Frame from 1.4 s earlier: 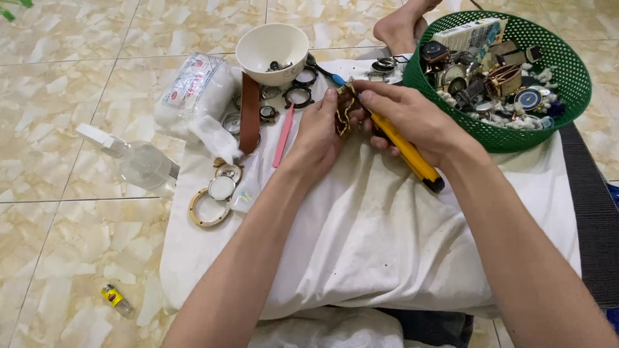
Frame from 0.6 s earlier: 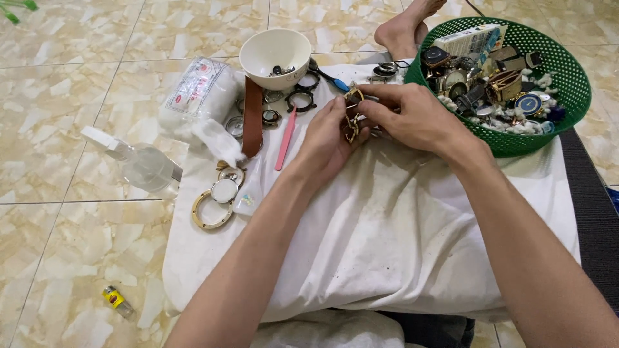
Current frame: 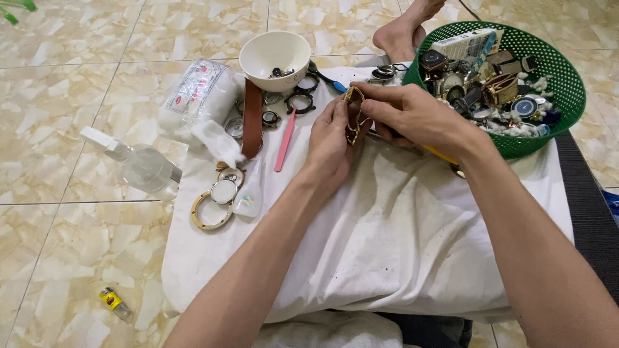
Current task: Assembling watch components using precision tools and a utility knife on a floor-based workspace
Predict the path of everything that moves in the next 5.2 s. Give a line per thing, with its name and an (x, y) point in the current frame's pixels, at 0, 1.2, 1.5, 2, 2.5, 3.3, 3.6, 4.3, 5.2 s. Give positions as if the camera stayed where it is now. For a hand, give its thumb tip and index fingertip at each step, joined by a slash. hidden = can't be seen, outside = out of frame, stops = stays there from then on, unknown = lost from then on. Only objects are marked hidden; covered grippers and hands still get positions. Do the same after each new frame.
yellow utility knife: (426, 147) hidden hidden (382, 113) stops
left hand: (341, 99)/(354, 88) (340, 103)/(356, 98) stops
right hand: (362, 102)/(351, 81) (361, 112)/(351, 91) (360, 108)/(353, 88) stops

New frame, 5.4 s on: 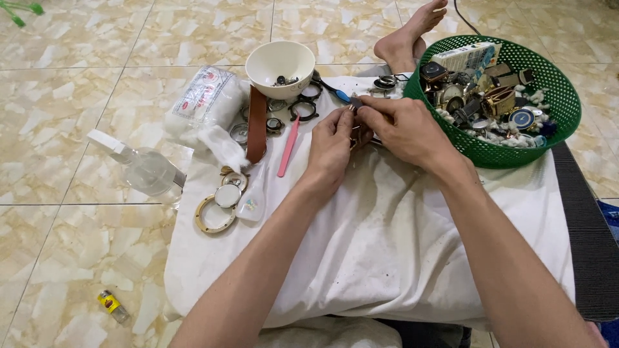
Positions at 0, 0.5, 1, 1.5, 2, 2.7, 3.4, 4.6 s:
yellow utility knife: (385, 118) (385, 120) (384, 119) (384, 118) (389, 122) (418, 131) stops
left hand: (351, 111)/(362, 105) (348, 112)/(363, 106) (350, 112)/(362, 105) (350, 111)/(361, 103) (350, 110)/(360, 105) (353, 110)/(361, 109) (357, 109)/(364, 111) (355, 108)/(369, 116)
right hand: (363, 114)/(359, 100) (363, 115)/(360, 99) (358, 118)/(358, 100) (360, 115)/(360, 98) (364, 122)/(365, 99) (378, 112)/(385, 102) (381, 106)/(379, 99) (378, 110)/(377, 105)

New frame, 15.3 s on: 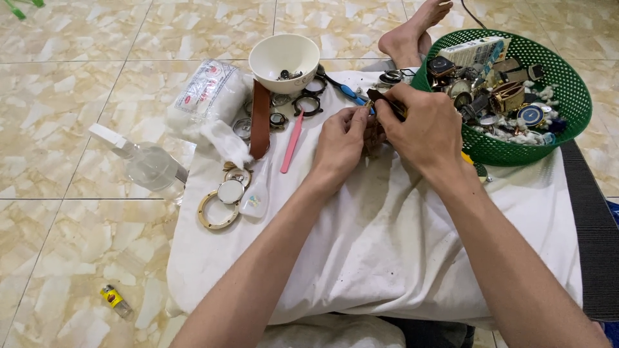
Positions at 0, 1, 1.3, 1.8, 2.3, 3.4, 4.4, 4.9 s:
gold metal wristwatch: (371, 125) (371, 126) (370, 125) (366, 124) (370, 118) (370, 117) (368, 111) (365, 110)
yellow utility knife: (423, 130) (423, 131) (422, 130) (420, 129) (414, 116) (407, 112) (410, 114) (409, 116)
left hand: (364, 108)/(368, 111) (362, 109)/(368, 112) (363, 109)/(369, 113) (363, 108)/(372, 113) (361, 104)/(375, 110) (361, 107)/(374, 113) (382, 119)/(368, 94) (373, 121)/(357, 104)

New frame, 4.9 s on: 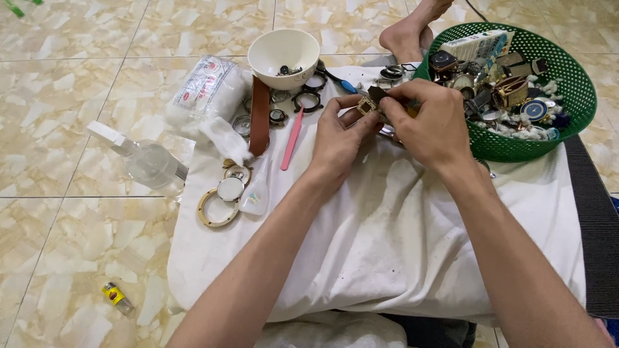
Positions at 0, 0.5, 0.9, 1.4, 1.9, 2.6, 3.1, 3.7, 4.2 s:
yellow utility knife: (411, 112) (408, 114) (403, 125) (412, 142) (415, 143) (414, 143) (405, 137) (404, 135) (411, 141)
right hand: (391, 99)/(387, 96) (389, 102)/(384, 101) (386, 108)/(379, 113) (386, 104)/(378, 105) (392, 108)/(384, 102) stops

